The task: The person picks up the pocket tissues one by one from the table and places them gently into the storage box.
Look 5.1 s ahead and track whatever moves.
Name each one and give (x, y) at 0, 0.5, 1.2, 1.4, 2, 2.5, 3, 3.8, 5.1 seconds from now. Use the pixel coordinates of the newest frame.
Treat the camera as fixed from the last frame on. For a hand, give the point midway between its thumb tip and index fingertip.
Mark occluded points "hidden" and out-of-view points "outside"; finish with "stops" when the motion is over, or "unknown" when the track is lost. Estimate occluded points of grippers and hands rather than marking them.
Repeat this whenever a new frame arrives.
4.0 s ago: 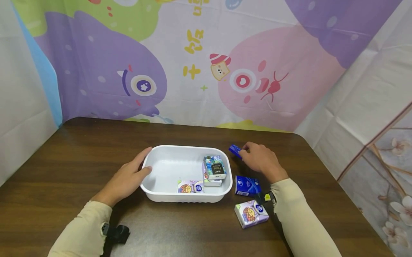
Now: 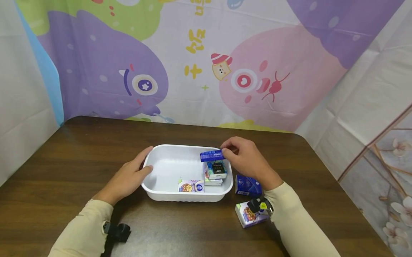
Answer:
blue pocket tissue pack: (212, 156) (207, 162) (194, 173) (193, 175) (190, 179) stops
right hand: (220, 148) (214, 154) (202, 165) (200, 167) (197, 173) (196, 178) (196, 178) (203, 166) (233, 165)

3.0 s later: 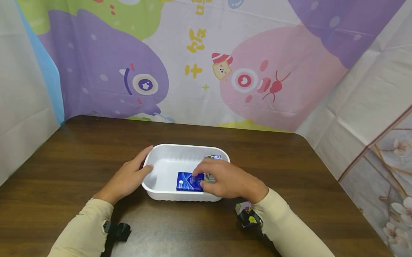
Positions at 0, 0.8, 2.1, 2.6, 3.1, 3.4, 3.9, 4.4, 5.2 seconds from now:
blue pocket tissue pack: (246, 188) (246, 188) (246, 188) (251, 186) (250, 185) (247, 182) (245, 181) (247, 177) (248, 179)
right hand: (196, 177) (204, 166) (233, 164) (237, 177) (237, 182) (235, 177) (235, 169) (238, 176) (237, 173)

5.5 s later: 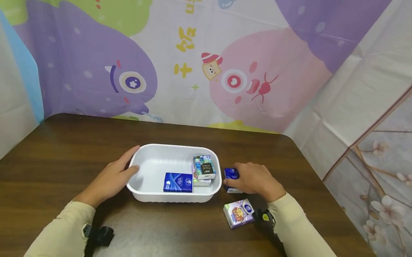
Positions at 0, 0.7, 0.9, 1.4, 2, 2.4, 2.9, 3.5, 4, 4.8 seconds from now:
blue pocket tissue pack: (233, 178) (232, 176) (233, 175) (232, 172) (233, 170) (232, 166) (230, 162) (225, 157) (222, 155) (212, 151)
right hand: (226, 173) (227, 169) (227, 167) (227, 165) (229, 161) (229, 158) (228, 155) (224, 149) (221, 147) (211, 143)

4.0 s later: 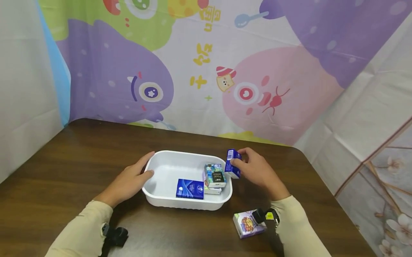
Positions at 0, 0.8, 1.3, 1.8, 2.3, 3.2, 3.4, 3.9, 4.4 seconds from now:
blue pocket tissue pack: (233, 163) (223, 159) (213, 161) (208, 160) (203, 162) (199, 166) (199, 166) (168, 169) (168, 169)
right hand: (232, 155) (222, 151) (213, 153) (208, 153) (203, 156) (198, 161) (199, 160) (198, 166) (182, 175)

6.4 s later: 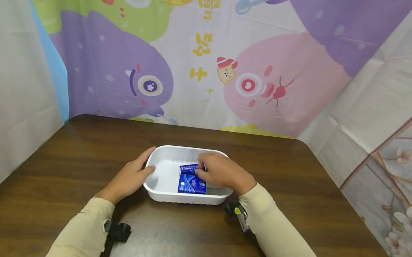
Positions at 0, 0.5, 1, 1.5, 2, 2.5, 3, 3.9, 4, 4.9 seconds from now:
right hand: (198, 169) (196, 165) (196, 164) (196, 164) (197, 163) (196, 162) (200, 164) (214, 172) (217, 174) (231, 194)

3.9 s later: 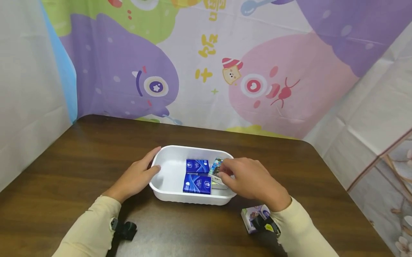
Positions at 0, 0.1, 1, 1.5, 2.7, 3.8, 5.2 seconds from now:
purple cartoon pocket tissue pack: (256, 218) (256, 218) (256, 218) (258, 221) (254, 201) (252, 194) (251, 179)
right hand: (219, 172) (222, 174) (236, 195) (240, 209) (238, 193) (242, 187) (241, 171)

